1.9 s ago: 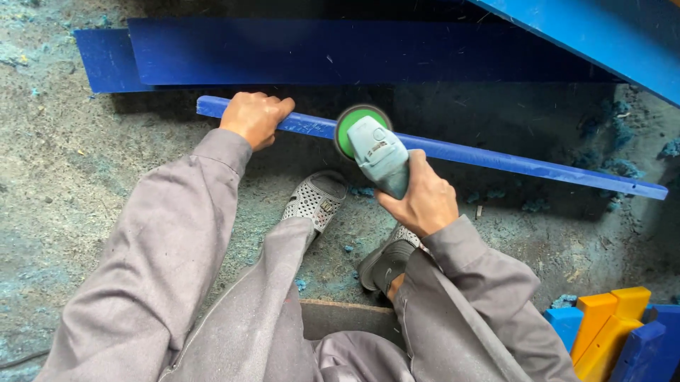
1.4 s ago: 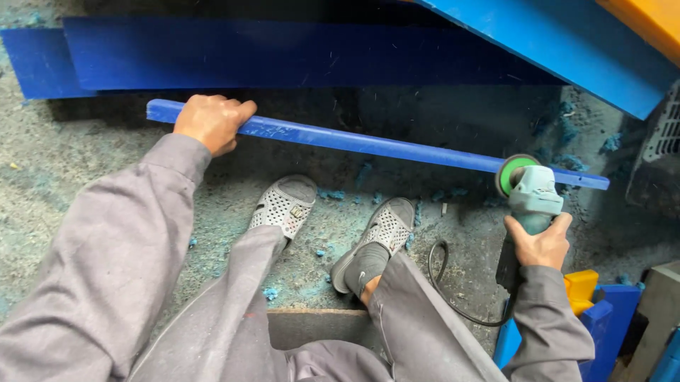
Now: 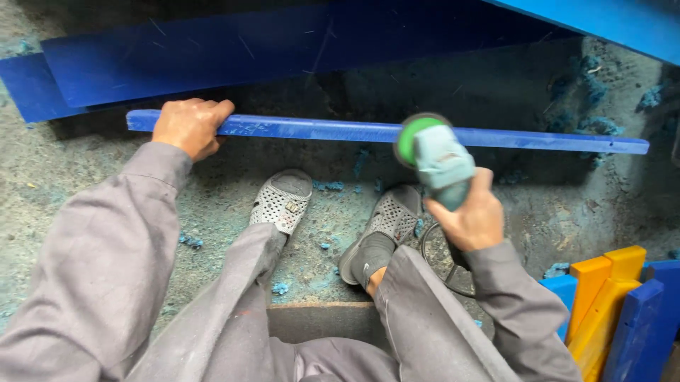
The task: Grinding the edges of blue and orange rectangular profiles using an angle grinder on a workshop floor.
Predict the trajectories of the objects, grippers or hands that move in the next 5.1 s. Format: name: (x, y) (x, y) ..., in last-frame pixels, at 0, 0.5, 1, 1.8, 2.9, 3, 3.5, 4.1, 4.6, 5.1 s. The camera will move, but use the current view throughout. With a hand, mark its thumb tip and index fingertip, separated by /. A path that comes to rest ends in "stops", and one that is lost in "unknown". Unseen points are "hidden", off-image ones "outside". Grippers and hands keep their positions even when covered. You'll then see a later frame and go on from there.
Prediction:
teal angle grinder with green disc: (444, 173) (335, 170) (438, 181) (249, 167) (196, 165) (185, 158) (311, 176) (343, 175) (206, 153) (256, 159)
dark blue rectangular profile: (385, 133) (395, 149) (364, 137) (328, 156) (336, 155) (337, 148) (340, 156) (350, 146) (357, 147) (363, 136)
left hand: (216, 136)/(222, 117) (240, 130)/(247, 119) (199, 137)/(200, 124) (160, 144)/(158, 124) (181, 147)/(177, 125) (184, 143)/(176, 125) (181, 144)/(174, 124) (181, 143)/(172, 126) (176, 143)/(168, 125) (175, 138)/(166, 123)
right hand: (429, 198)/(470, 178) (334, 199)/(359, 161) (417, 202)/(455, 179) (256, 200)/(268, 152) (208, 200)/(217, 153) (202, 193)/(208, 146) (304, 207)/(326, 164) (334, 210)/(361, 171) (216, 184)/(231, 141) (263, 192)/(281, 148)

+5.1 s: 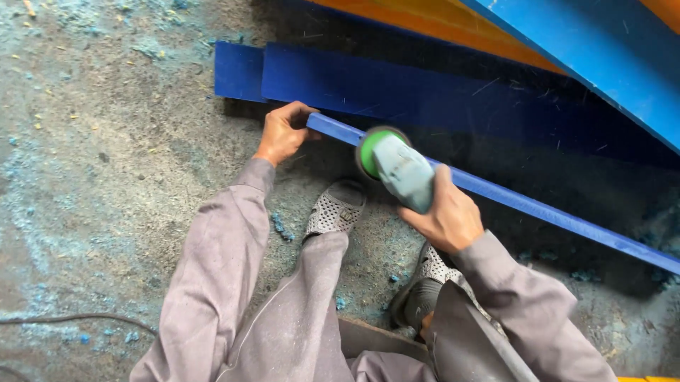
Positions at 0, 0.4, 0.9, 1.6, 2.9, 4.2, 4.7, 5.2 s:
teal angle grinder with green disc: (408, 178) (485, 219) (357, 144) (486, 218) (592, 360) (562, 325) (519, 261) (424, 204)
dark blue rectangular profile: (494, 192) (509, 199) (489, 189) (506, 196) (491, 226) (492, 225) (491, 212) (470, 187)
left hand: (318, 129)/(320, 114) (320, 126)/(323, 112) (321, 128)/(320, 115) (319, 125)/(321, 114) (320, 147)/(324, 131) (320, 153)/(314, 130) (315, 108)/(309, 121) (322, 96)/(305, 115)
right hand: (403, 209)/(435, 178) (463, 243)/(505, 224) (360, 181)/(388, 147) (466, 242)/(507, 226) (599, 360)/(602, 350) (562, 331)/(565, 315) (498, 282)/(539, 263) (420, 245)/(456, 194)

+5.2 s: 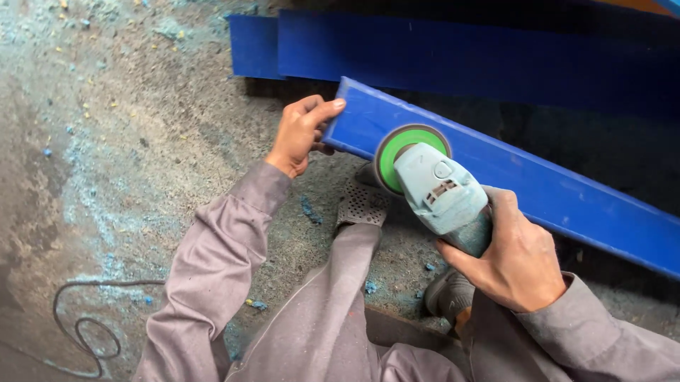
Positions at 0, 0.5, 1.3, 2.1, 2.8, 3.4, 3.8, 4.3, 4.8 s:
teal angle grinder with green disc: (446, 202) (384, 186) (664, 336) outside (609, 325) outside (587, 318) outside (570, 291)
dark blue rectangular profile: (510, 178) (491, 175) (556, 206) (485, 212) (463, 205) (452, 201) (452, 198) (427, 197) (470, 213)
left hand: (335, 99)/(323, 120) (329, 99)/(319, 120) (336, 104)/(337, 110) (241, 138)/(241, 147) (245, 142)/(245, 147) (238, 140)/(236, 147) (241, 143)/(240, 150) (234, 147)/(237, 147) (243, 172)/(247, 176)
right hand: (443, 246)/(484, 189) (390, 230)/(421, 173) (622, 343)/outside (644, 375)/outside (587, 346)/(633, 345) outside (573, 345)/(615, 334) outside (555, 326)/(600, 307)

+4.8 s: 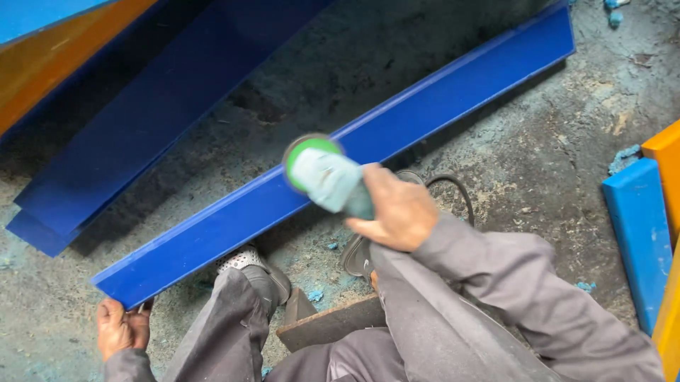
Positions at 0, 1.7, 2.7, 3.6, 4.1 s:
teal angle grinder with green disc: (335, 184) (593, 129) (197, 222) (283, 176) (384, 216)
dark blue rectangular profile: (340, 157) (307, 167) (198, 223) (241, 200) (311, 192)
left hand: (103, 301)/(115, 298) (95, 295)/(107, 284) (40, 348)/(59, 330) (106, 279)/(118, 270) (152, 278)/(148, 258)
right hand: (352, 219)/(368, 173) (583, 119)/(616, 122) (210, 257)/(205, 197) (278, 208)/(287, 152) (371, 232)/(399, 183)

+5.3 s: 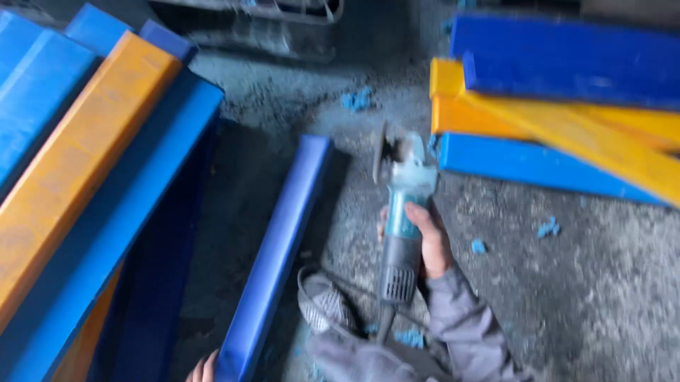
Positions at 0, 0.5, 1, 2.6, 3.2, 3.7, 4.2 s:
teal angle grinder with green disc: (406, 218) (441, 245) (556, 292) hidden hidden (324, 122) hidden
dark blue rectangular profile: (274, 255) (267, 265) (258, 278) hidden hidden hidden hidden
orange rectangular profile: (74, 175) (74, 175) (74, 175) (74, 175) (74, 175) (74, 175) (20, 289)
right hand: (410, 207)/(396, 193) (449, 248)/(433, 240) (573, 292)/(539, 282) unknown

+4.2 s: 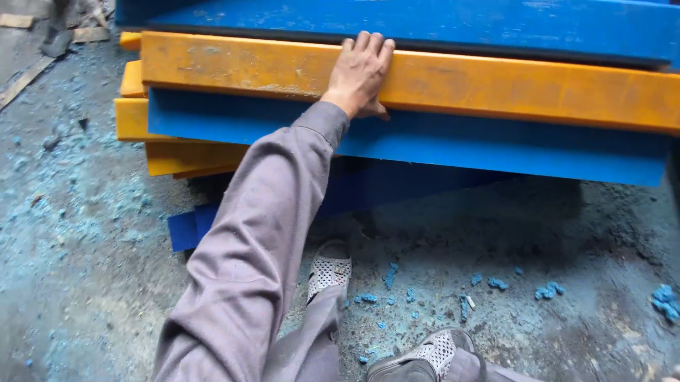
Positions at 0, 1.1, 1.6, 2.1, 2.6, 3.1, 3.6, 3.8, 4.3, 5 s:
teal angle grinder with green disc: hidden outside outside outside outside (583, 357) (573, 333) (561, 334) (568, 331) (552, 339)
orange rectangular profile: (409, 81) (372, 108) (348, 237) (342, 251) (401, 236) (436, 246) (432, 249) (440, 251) stops
left hand: (385, 117)/(391, 44) (378, 154)/(427, 95) (335, 253)/(377, 219) (323, 262)/(343, 245) (447, 258)/(447, 237) (431, 261)/(426, 243) stops
right hand: (668, 313)/(670, 319) outside outside unknown

